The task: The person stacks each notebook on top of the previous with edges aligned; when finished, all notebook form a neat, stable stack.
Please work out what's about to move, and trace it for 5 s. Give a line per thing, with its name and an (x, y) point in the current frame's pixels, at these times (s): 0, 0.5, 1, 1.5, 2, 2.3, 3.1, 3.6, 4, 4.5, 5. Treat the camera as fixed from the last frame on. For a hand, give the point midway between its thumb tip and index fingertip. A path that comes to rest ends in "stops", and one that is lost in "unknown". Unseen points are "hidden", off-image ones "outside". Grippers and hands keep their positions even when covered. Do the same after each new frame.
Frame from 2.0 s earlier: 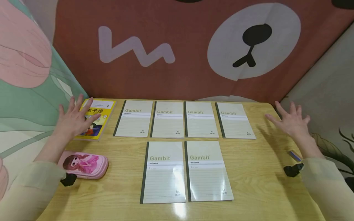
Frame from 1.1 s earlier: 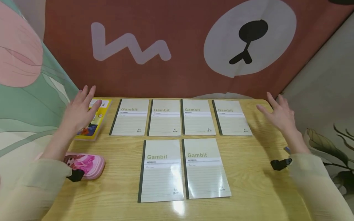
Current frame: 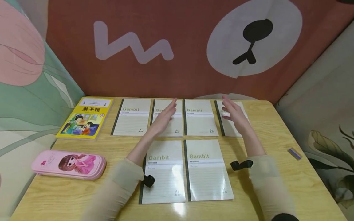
white Gambit notebook: (200, 117) (200, 117) (200, 117) (202, 117) (194, 112) (180, 109) (166, 116) stops
left hand: (176, 102) (184, 107) (183, 108) (187, 117) (179, 112) (164, 108) (155, 113) (155, 115) stops
right hand: (226, 98) (219, 104) (218, 108) (219, 112) (211, 110) (197, 107) (183, 113) stops

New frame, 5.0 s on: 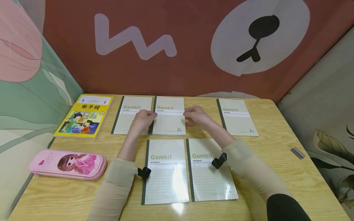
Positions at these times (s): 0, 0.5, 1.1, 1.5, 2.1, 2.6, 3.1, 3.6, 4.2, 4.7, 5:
white Gambit notebook: (211, 169) (211, 169) (211, 169) (211, 169) (211, 169) (211, 169) (212, 168) (211, 153) (187, 115) (172, 109) (171, 111)
left hand: (157, 115) (156, 113) (154, 111) (164, 109) (192, 135) (194, 141) (191, 146) (189, 141) (168, 107) (155, 102) (154, 104)
right hand: (185, 112) (185, 113) (187, 113) (204, 115) (229, 131) (227, 141) (227, 146) (227, 137) (206, 105) (191, 103) (189, 105)

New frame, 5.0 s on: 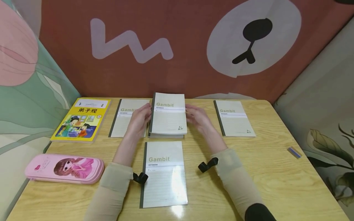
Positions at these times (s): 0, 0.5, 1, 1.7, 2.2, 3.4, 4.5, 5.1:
left hand: (151, 106) (151, 107) (151, 107) (151, 108) (151, 109) (150, 109) (138, 144) (141, 153)
right hand: (186, 107) (184, 108) (184, 109) (182, 109) (183, 110) (186, 110) (192, 145) (186, 155)

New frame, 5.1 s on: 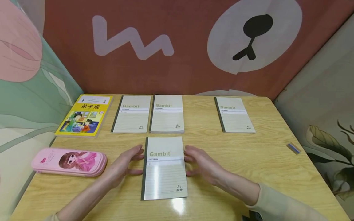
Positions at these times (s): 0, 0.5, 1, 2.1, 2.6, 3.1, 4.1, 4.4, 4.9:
white Gambit notebook: (164, 167) (164, 167) (163, 141) (169, 106) (168, 109) (167, 111) stops
left hand: (142, 148) (145, 156) (145, 130) (153, 99) (153, 101) (153, 103) stops
right hand: (186, 150) (183, 154) (187, 133) (185, 102) (185, 105) (184, 107) stops

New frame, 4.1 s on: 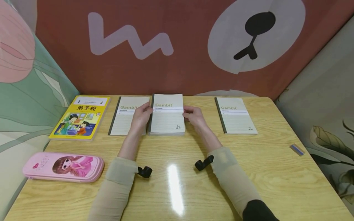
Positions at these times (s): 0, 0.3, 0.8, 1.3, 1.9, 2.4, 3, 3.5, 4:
white Gambit notebook: (236, 115) (236, 115) (236, 115) (236, 115) (236, 115) (236, 115) (236, 115) (238, 115) (234, 108)
left hand: (152, 104) (151, 105) (151, 106) (152, 107) (158, 99) (209, 96) (222, 103) (223, 108) (219, 105)
right hand: (183, 110) (183, 111) (183, 111) (184, 111) (190, 104) (231, 94) (256, 102) (252, 110) (247, 104)

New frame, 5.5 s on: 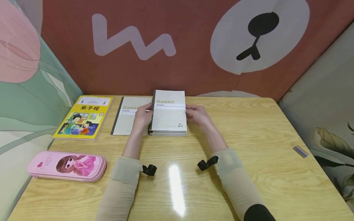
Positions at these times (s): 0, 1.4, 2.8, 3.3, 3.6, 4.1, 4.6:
white Gambit notebook: (129, 115) (129, 115) (129, 115) (129, 115) (130, 116) (121, 114) (123, 101)
left hand: (153, 106) (151, 107) (124, 86) (116, 94) (117, 96) (111, 94) (109, 85)
right hand: (186, 108) (185, 111) (148, 93) (141, 97) (143, 99) (145, 101) (146, 96)

